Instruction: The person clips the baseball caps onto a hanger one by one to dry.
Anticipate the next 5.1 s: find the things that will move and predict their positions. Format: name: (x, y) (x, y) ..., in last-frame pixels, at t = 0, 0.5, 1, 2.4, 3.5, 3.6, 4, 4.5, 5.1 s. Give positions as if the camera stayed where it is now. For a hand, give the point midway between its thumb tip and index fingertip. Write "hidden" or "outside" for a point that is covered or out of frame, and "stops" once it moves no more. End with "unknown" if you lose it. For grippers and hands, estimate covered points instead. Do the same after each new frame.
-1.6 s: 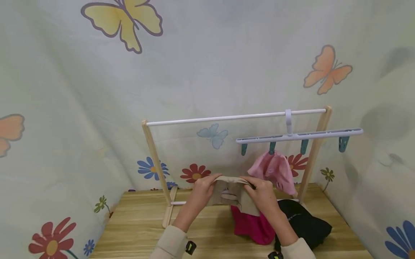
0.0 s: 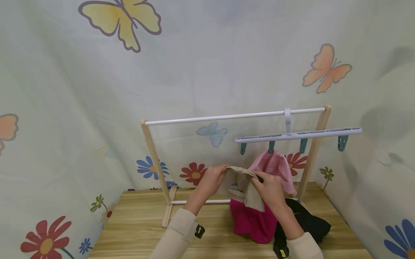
left hand: (233, 168) (235, 167) (237, 166) (238, 161) (241, 145) (242, 145) (246, 143) stops

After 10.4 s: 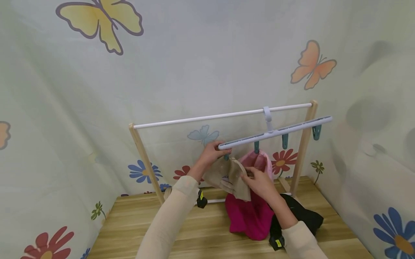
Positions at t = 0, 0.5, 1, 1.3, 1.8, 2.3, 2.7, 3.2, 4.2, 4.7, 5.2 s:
left hand: (233, 148) (231, 147) (221, 153) (220, 164) (229, 187) (236, 205) (240, 214) (246, 223) (250, 227) (250, 227) (248, 223)
right hand: (245, 171) (247, 179) (249, 192) (248, 199) (246, 203) (247, 206) (251, 211) (257, 216) (263, 221) stops

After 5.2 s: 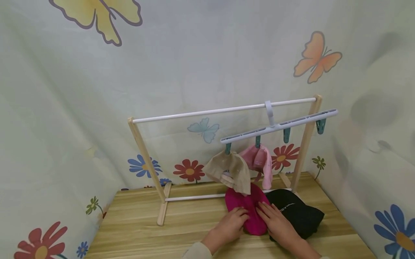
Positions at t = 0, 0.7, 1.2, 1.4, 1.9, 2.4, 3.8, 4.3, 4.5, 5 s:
left hand: (248, 218) (246, 222) (247, 219) (247, 218) (245, 217) (246, 219) (238, 209) (240, 205) (240, 204) (238, 200)
right hand: (263, 214) (262, 216) (262, 214) (261, 212) (262, 212) (264, 211) (263, 204) (258, 204) (259, 202) (260, 199)

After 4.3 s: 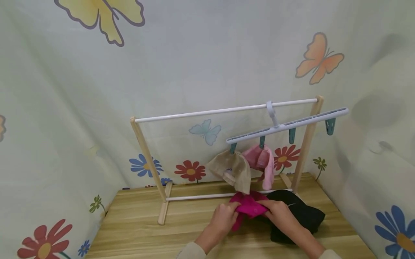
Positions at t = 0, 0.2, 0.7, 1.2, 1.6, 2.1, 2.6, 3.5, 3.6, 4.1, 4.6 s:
magenta baseball cap: (250, 206) (250, 205) (251, 209) (251, 208) (251, 208) (252, 207) (253, 206) (256, 205) (257, 204) (261, 204) (263, 204)
left hand: (241, 205) (241, 204) (239, 200) (238, 196) (238, 194) (237, 191) (238, 191) (243, 189) (243, 188) (247, 187) (250, 187)
right hand: (259, 204) (260, 202) (262, 200) (261, 197) (259, 196) (260, 193) (260, 192) (264, 189) (264, 187) (269, 186) (271, 186)

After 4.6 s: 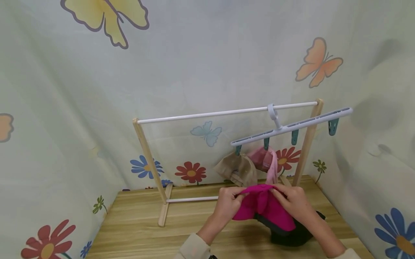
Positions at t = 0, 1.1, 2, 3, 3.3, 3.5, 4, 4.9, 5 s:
magenta baseball cap: (264, 205) (282, 203) (292, 203) (297, 204) (299, 203) (300, 202) (304, 199) (305, 187) (305, 186)
left hand: (250, 188) (267, 190) (277, 187) (281, 186) (283, 185) (284, 184) (287, 183) (290, 173) (289, 172)
right hand: (272, 188) (288, 185) (300, 183) (305, 184) (306, 183) (308, 182) (313, 177) (316, 166) (316, 165)

